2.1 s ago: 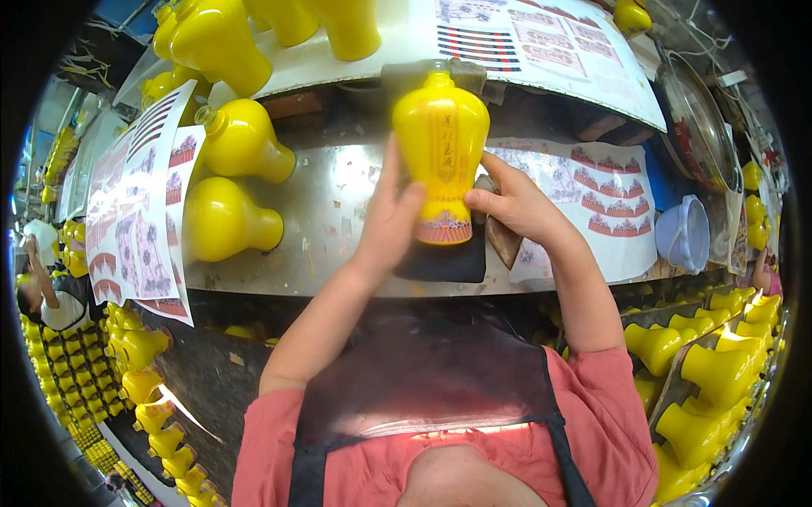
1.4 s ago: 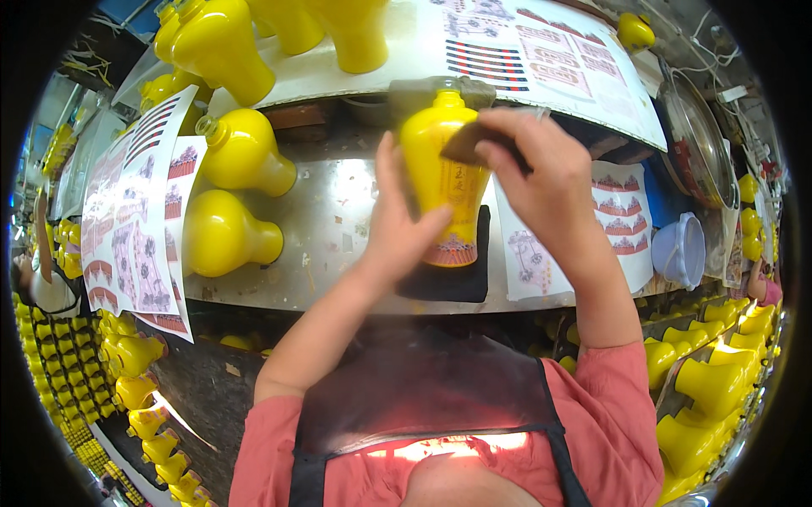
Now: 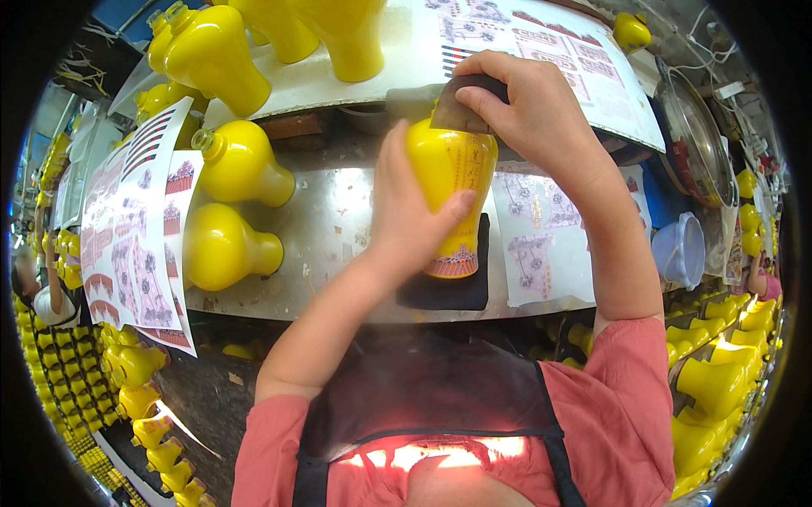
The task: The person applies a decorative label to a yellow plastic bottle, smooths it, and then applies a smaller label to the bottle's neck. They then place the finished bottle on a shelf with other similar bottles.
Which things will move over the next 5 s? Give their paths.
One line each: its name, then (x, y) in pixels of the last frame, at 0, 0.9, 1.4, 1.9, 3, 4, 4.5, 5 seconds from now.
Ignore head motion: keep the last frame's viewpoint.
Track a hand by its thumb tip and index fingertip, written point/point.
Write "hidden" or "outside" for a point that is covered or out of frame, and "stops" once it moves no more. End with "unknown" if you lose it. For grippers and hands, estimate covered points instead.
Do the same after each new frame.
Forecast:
dark brown flat scraper: (464, 106) (496, 153) (510, 167) (493, 205) (516, 285) (539, 347) (550, 345) (552, 355)
purple flower decal with lettering: (529, 264) (529, 264) (529, 264) (529, 264) (529, 264) (529, 264) (538, 289) (508, 285)
left hand: (465, 194)/(398, 125) (434, 219)/(408, 164) (443, 259)/(421, 186) (455, 260)/(430, 191) (454, 257)/(417, 185) (444, 252)/(417, 186) (447, 275)/(425, 229) (473, 277)/(494, 264)
right hand: (469, 88)/(469, 77) (500, 180)/(512, 162) (508, 178)/(523, 170) (484, 227)/(503, 220) (508, 228)/(497, 202) (531, 310)/(538, 284) (542, 302)/(540, 302) (534, 279)/(494, 262)

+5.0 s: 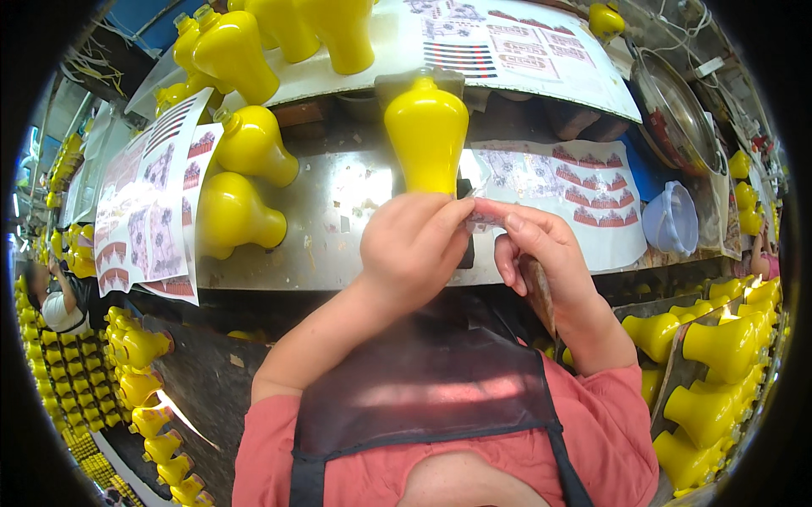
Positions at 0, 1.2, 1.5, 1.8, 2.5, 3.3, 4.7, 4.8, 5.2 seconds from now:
dark brown flat scraper: (538, 292) (489, 171) (486, 153) (474, 169) (492, 225) (489, 228) (476, 227) (477, 227) (490, 212)
purple flower decal with lettering: (482, 217) (437, 156) (438, 153) (436, 155) (434, 154) (434, 158) stops
left hand: (455, 223)/(469, 201) (400, 124)/(376, 100) (436, 159)/(379, 123) (445, 169)/(383, 125) (410, 166)/(383, 131) (406, 168)/(378, 129) (431, 177)/(428, 120) (432, 178)/(428, 120) (435, 173)/(383, 113)
right hand: (507, 214)/(471, 206) (452, 117)/(469, 98) (449, 90)/(452, 94) (439, 121)/(428, 99) (459, 170)/(470, 124) (458, 171)/(471, 125) (452, 172)/(472, 121) (453, 170)/(472, 121) (468, 152)/(480, 107)

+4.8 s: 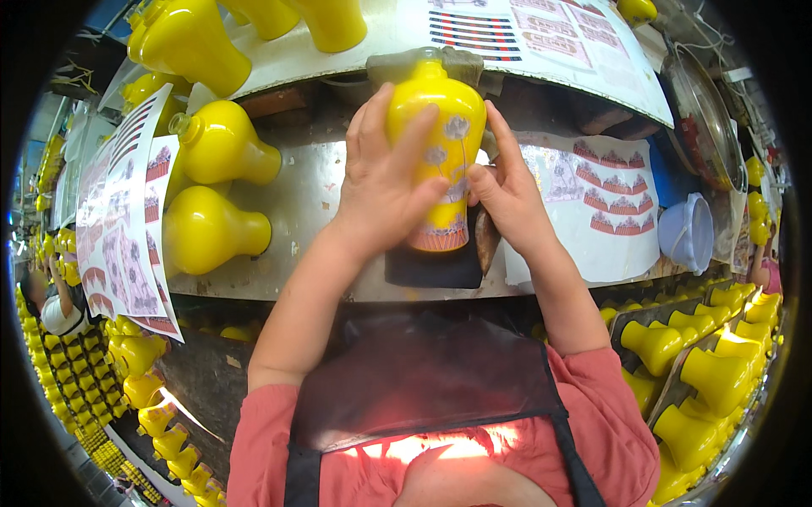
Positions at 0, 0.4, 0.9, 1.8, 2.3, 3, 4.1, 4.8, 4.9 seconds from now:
dark brown flat scraper: (486, 240) (504, 228) (500, 203) (507, 192) (498, 186) (512, 222) (484, 242) (486, 238) (495, 225)
purple flower decal with lettering: (443, 157) (442, 158) (447, 161) (453, 161) (448, 160) (465, 160) (433, 153) stops
left hand: (437, 182)/(434, 113) (441, 181)/(378, 100) (446, 188)/(426, 108) (459, 195)/(393, 107) (458, 189)/(392, 105) (409, 175)/(392, 122) (426, 187)/(375, 124) (432, 186)/(378, 122) (434, 187)/(378, 122)
right hand: (463, 173)/(487, 110) (482, 155)/(498, 96) (457, 129)/(464, 80) (477, 142)/(450, 103) (455, 150)/(431, 99) (485, 152)/(488, 113) (458, 175)/(478, 113) (461, 172)/(479, 114) (473, 157)/(480, 124)

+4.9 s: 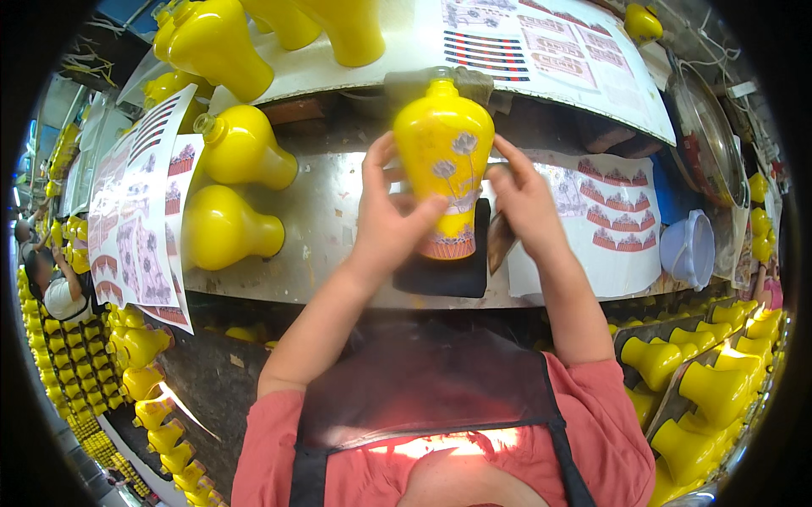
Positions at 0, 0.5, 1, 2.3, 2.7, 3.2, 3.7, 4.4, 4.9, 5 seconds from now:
dark brown flat scraper: (500, 238) (474, 110) (502, 193) (505, 191) (506, 188) (507, 190) (507, 205) stops
purple flower decal with lettering: (448, 169) (453, 170) (465, 169) (458, 177) stops
left hand: (443, 200)/(393, 135) (456, 207)/(394, 137) (462, 159)/(416, 104) (428, 127)/(429, 104) (434, 135)/(427, 102) (451, 154)/(419, 101) (438, 114)/(431, 99) (435, 104)/(431, 100) (434, 128)/(432, 101) (431, 130)/(430, 99)
right hand: (481, 172)/(489, 141) (486, 151)/(472, 117) (497, 144)/(489, 126) (475, 167)/(456, 118) (474, 166)/(455, 116) (472, 168)/(448, 120) (469, 174)/(477, 107) (463, 170)/(471, 103) (466, 175)/(474, 104) (467, 177)/(475, 106)

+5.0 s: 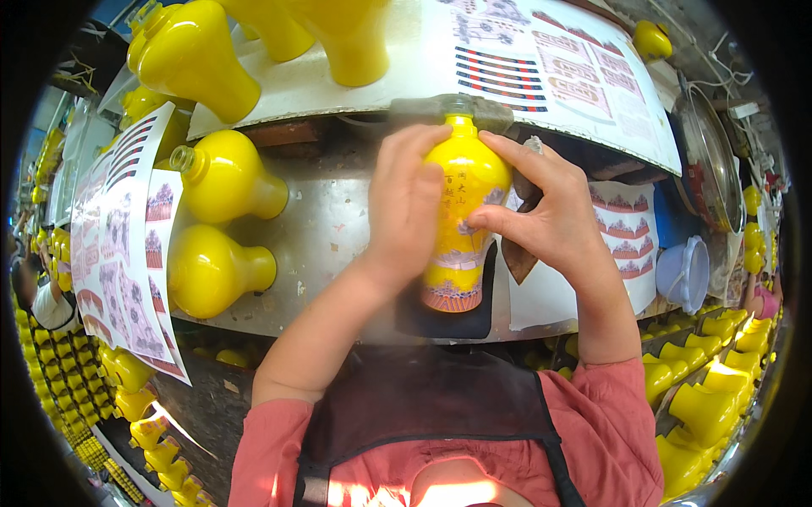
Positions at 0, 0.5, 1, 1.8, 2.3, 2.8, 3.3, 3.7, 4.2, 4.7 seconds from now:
dark brown flat scraper: (519, 252) (542, 162) (509, 136) (504, 285) (489, 283) (494, 286) (510, 278) (515, 267) (493, 176) (454, 296)
purple flower decal with lettering: (467, 223) (471, 223) (471, 223) (454, 215) (449, 210) (450, 211) (445, 209) (452, 213) (452, 213) (446, 209)
left hand: (444, 172)/(441, 132) (455, 203)/(430, 134) (441, 217)/(419, 150) (447, 224)/(409, 152) (458, 232)/(428, 157) (451, 231)/(427, 158) (467, 240)/(424, 154) (470, 244)/(415, 156) (467, 242)/(396, 160) (432, 185)/(394, 146)
right hand: (478, 222)/(490, 141) (553, 135)/(538, 113) (523, 152)/(524, 119) (514, 286)/(508, 267) (474, 221)/(500, 157) (460, 242)/(499, 154) (479, 226)/(497, 152) (503, 187)/(502, 142) (501, 203)/(495, 172) (478, 291)/(469, 285)

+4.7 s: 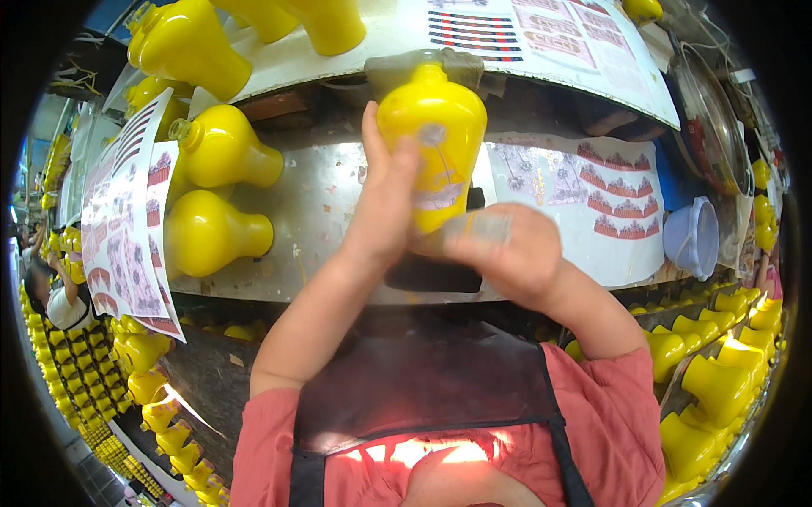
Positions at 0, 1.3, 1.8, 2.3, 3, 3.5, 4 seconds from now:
dark brown flat scraper: (438, 243) (474, 139) (477, 195) (481, 223) (481, 236) (489, 231) (424, 237)
purple flower decal with lettering: (428, 160) (416, 159) (427, 156) (418, 156) (443, 155) (451, 156) (467, 156)
left hand: (405, 132)/(376, 106) (445, 177)/(376, 113) (426, 156)/(384, 111) (433, 173)/(367, 117) (415, 186)/(381, 131) (414, 193)/(389, 135) (414, 193)/(392, 133)
right hand: (464, 240)/(451, 231) (481, 146)/(495, 117) (477, 196)/(483, 175) (456, 179)/(482, 127) (457, 180)/(490, 109) (465, 175)/(486, 115) (458, 248)/(441, 249)

